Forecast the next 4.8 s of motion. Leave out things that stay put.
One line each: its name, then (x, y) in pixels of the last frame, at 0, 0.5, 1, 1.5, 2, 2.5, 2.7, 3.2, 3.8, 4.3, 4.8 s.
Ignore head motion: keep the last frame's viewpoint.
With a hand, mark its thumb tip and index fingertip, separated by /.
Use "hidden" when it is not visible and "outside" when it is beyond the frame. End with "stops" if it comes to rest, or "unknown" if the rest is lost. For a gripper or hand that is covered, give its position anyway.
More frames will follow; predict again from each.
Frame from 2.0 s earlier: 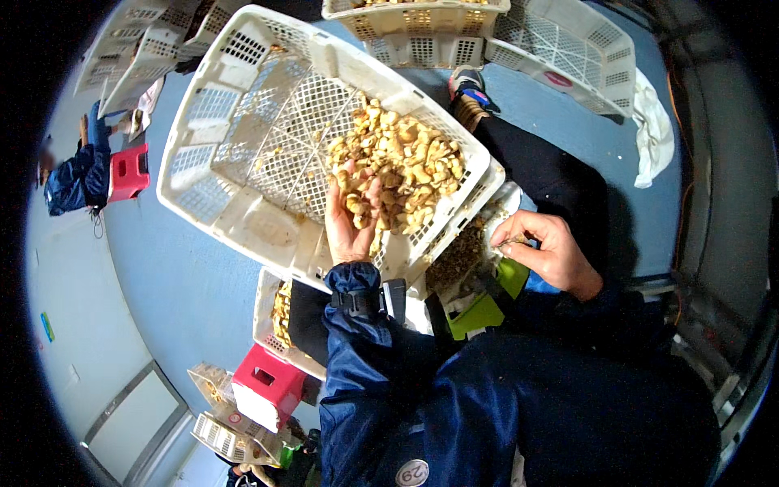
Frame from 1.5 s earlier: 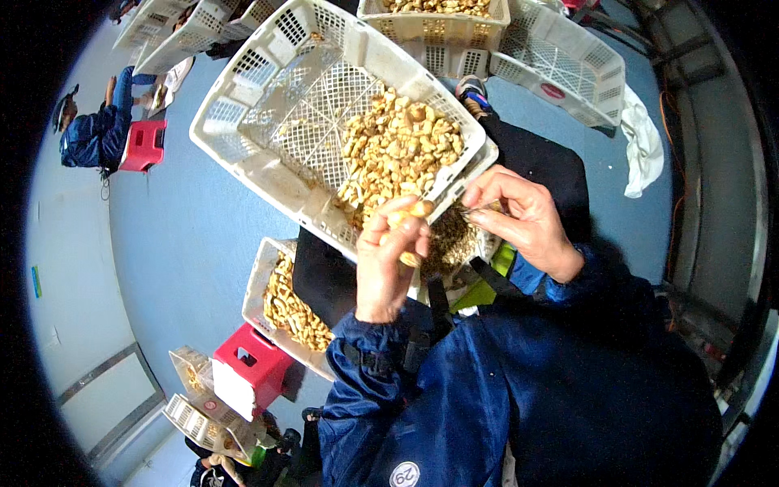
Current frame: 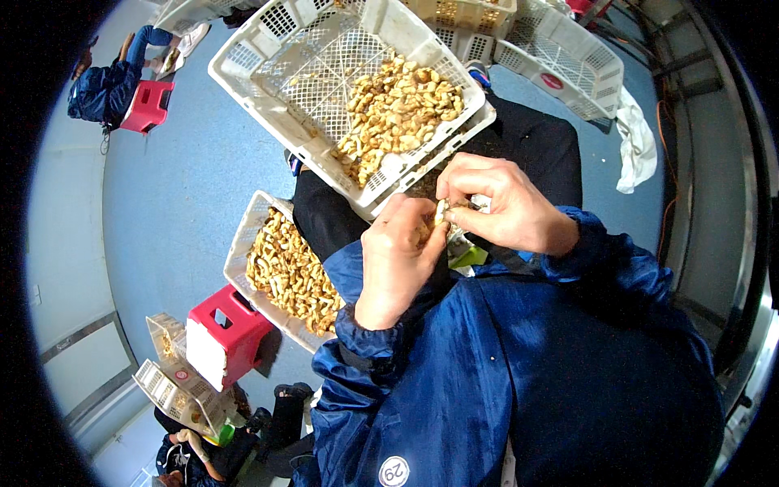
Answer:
small paring knife: (463, 206) (469, 198) (461, 196) (463, 180) (466, 186) (446, 212) (450, 200) (424, 209) (421, 221) (429, 212) (428, 219)
handful of yellowish root pieces: (436, 219) (427, 230) (429, 215) (432, 212) (332, 254) (381, 243) (390, 239) (398, 239) (396, 241) (401, 242) (407, 245)
left hand: (442, 223)/(431, 213) (433, 217)/(436, 219) (434, 213)/(445, 216) (434, 217)/(429, 195) (330, 248)/(334, 226) (376, 230)/(381, 214) (391, 231)/(393, 208) (399, 235)/(402, 206) (417, 236)/(410, 225) (421, 239)/(411, 222) (409, 236)/(415, 220)
right hand: (454, 204)/(461, 200) (460, 210)/(478, 208) (455, 203)/(465, 197) (452, 188)/(464, 189) (455, 188)/(453, 188) (443, 211)/(460, 209) (442, 204)/(459, 209) (419, 220)/(423, 214) (418, 230)/(425, 224) (423, 214)/(417, 211) (422, 228)/(433, 225)

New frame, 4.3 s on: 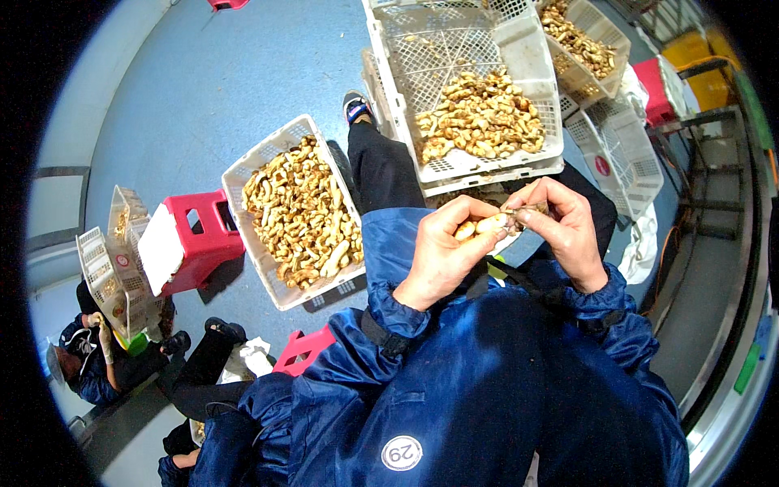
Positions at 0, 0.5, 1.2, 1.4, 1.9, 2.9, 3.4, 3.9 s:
handful of yellowish root pieces: (481, 226) (482, 232) (319, 221) (315, 236) (489, 206) (493, 222) (500, 220) (496, 226)
left hand: (502, 232)/(499, 213) (493, 225)/(499, 215) (300, 204)/(303, 183) (296, 222)/(313, 212) (488, 214)/(493, 187) (503, 229)/(501, 204) (507, 223)/(506, 221) (506, 228)/(500, 219)
right hand: (520, 212)/(516, 207) (516, 223)/(526, 225) (531, 220)/(533, 220) (517, 223)/(517, 221) (524, 214)/(532, 216) (530, 220)/(536, 218) (529, 224)/(535, 222) (529, 219)/(525, 215)

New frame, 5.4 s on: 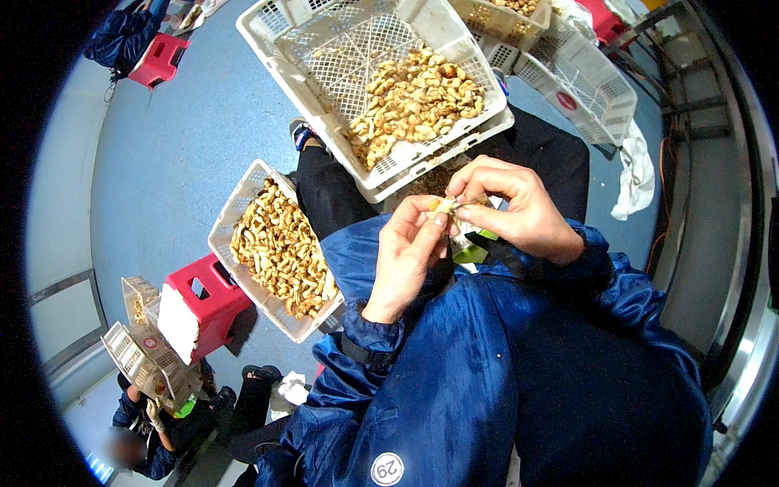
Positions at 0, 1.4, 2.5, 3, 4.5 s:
small paring knife: (469, 205) (466, 205) (453, 219) (455, 197) (468, 190)
handful of yellowish root pieces: (439, 211) (430, 221) (365, 230) (419, 193) (435, 195)
left hand: (441, 212)/(447, 209) (446, 224)/(442, 210) (331, 212)/(344, 196) (423, 193)/(422, 154) (436, 200)/(435, 184)
right hand: (464, 207)/(474, 205) (463, 210)/(468, 207) (460, 227)/(469, 217) (455, 204)/(462, 199) (460, 194)/(469, 193)

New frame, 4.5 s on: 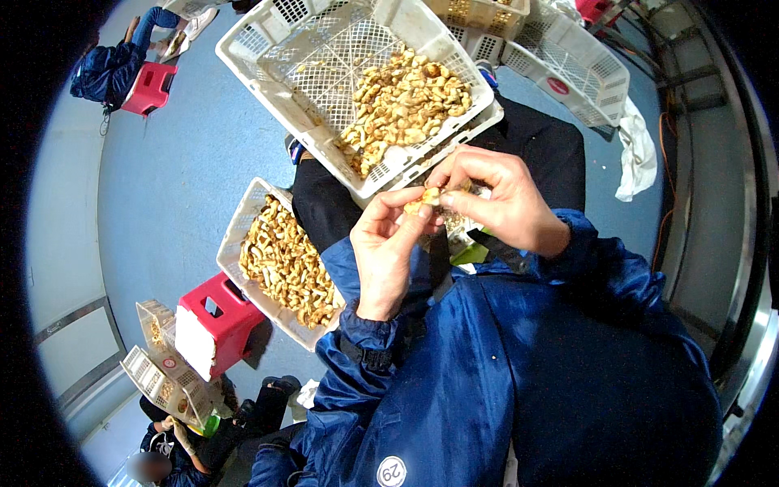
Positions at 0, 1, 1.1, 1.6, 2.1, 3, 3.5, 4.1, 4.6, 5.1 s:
small paring knife: (453, 194) (452, 198) (455, 195) (455, 200) (457, 200) (452, 202) (472, 186) (492, 160) stops
handful of yellowish root pieces: hidden hidden hidden hidden hidden hidden hidden hidden (374, 84) (375, 108)
left hand: (424, 206)/(422, 190) (416, 209)/(426, 200) (415, 208)/(425, 198) (429, 216)/(424, 199) (434, 225)/(423, 206) (432, 225)/(421, 210) (260, 277)/(247, 259) (355, 108)/(341, 105) (392, 86)/(377, 81) (372, 90)/(385, 88)
right hand: (445, 199)/(455, 197) (451, 208)/(459, 203) (449, 205)/(456, 202) (449, 207)/(468, 208) (450, 208)/(468, 208) (450, 201)/(458, 202) (472, 190)/(484, 182) (492, 168)/(489, 160) (490, 161)/(488, 152) (486, 164)/(485, 156)

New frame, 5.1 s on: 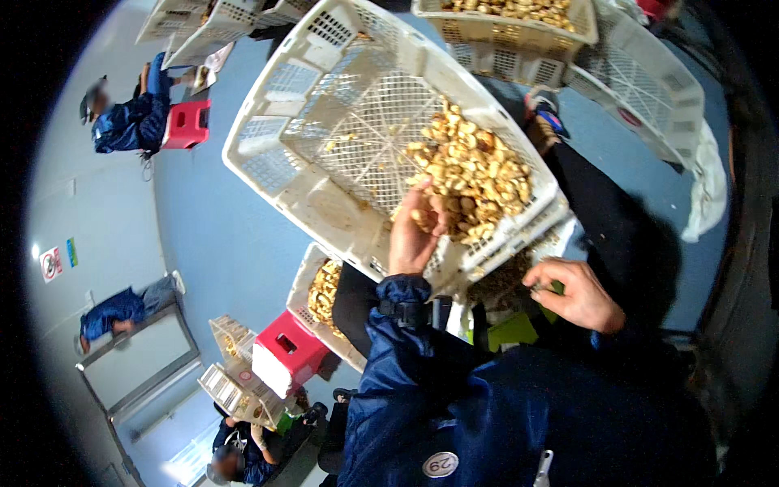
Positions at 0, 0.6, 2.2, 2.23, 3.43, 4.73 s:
small paring knife: (540, 287) (503, 358) (499, 376) (499, 378) (499, 376) (492, 386)
handful of yellowish root pieces: (421, 212) (477, 349) (471, 369) (471, 369) (473, 370) (471, 378)
left hand: (415, 191)/(431, 178) (485, 354)/(484, 328) (478, 374)/(477, 360) (478, 374)/(477, 360) (478, 374)/(475, 361) (476, 382)/(472, 371)
right hand: (536, 296)/(537, 284) (496, 360)/(510, 357) (493, 383)/(502, 382) (492, 384)/(499, 383) (491, 381)/(499, 380) (494, 385)/(505, 387)

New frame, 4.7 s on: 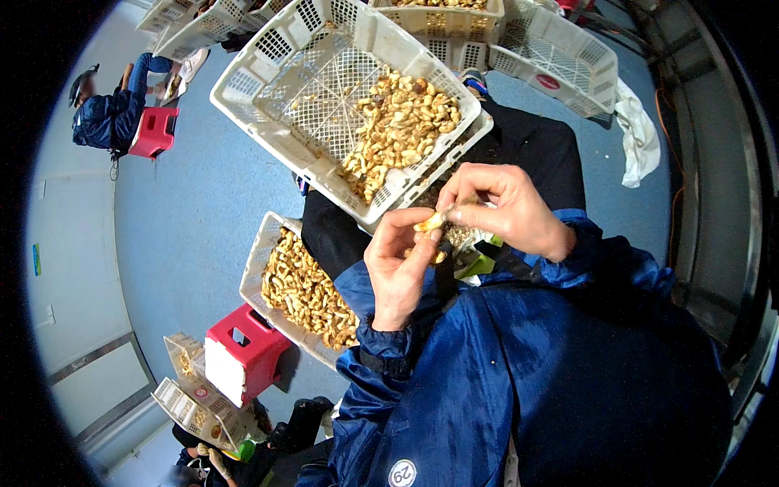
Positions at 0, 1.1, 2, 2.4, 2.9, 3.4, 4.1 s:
small paring knife: (453, 213) (448, 226) (455, 227) (456, 214) (452, 218) (469, 193) (491, 167)
left hand: (438, 232)/(430, 216) (422, 241)/(414, 214) (436, 243)/(421, 214) (436, 246)/(428, 229) (426, 243)/(421, 231) (316, 244)/(303, 225) (370, 157)/(353, 162)
right hand: (455, 212)/(467, 212) (449, 232)/(457, 227) (450, 237)/(464, 229) (451, 224)/(467, 222) (449, 215)/(452, 216) (469, 200)/(473, 192) (486, 169)/(487, 165)

